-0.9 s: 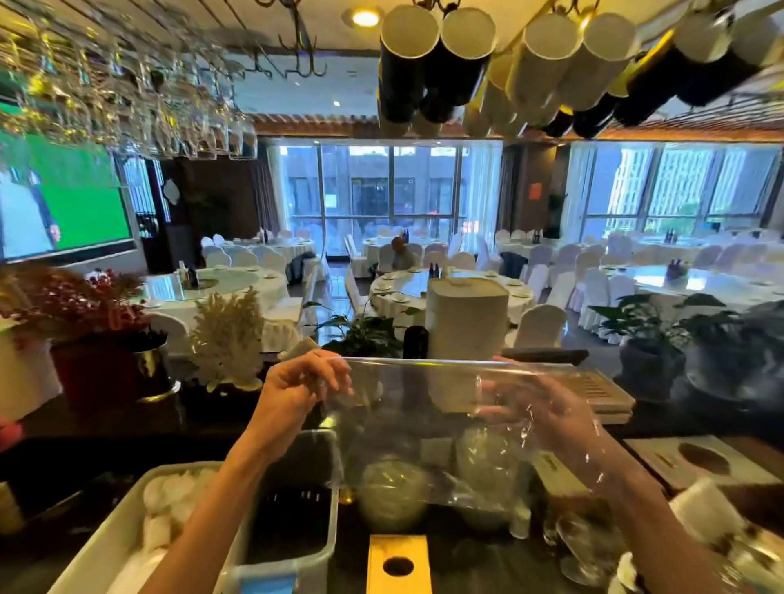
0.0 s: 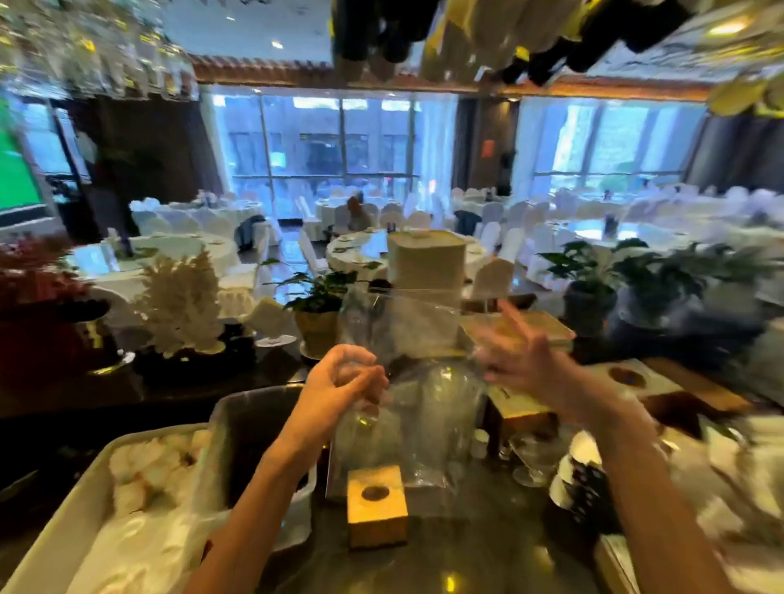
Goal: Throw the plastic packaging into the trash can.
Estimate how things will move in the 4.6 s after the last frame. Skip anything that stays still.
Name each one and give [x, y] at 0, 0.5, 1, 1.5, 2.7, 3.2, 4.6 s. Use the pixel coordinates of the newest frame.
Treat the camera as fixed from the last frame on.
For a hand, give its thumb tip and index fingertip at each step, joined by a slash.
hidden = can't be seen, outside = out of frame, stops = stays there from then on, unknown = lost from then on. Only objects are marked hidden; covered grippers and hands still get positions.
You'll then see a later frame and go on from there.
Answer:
clear plastic packaging bag: [407, 392] outside outside outside outside outside outside
left hand: [378, 372]/[373, 363] [481, 523]/[496, 498] outside outside outside outside outside
right hand: [489, 327]/[479, 303] [594, 588]/[592, 547] outside outside outside outside outside

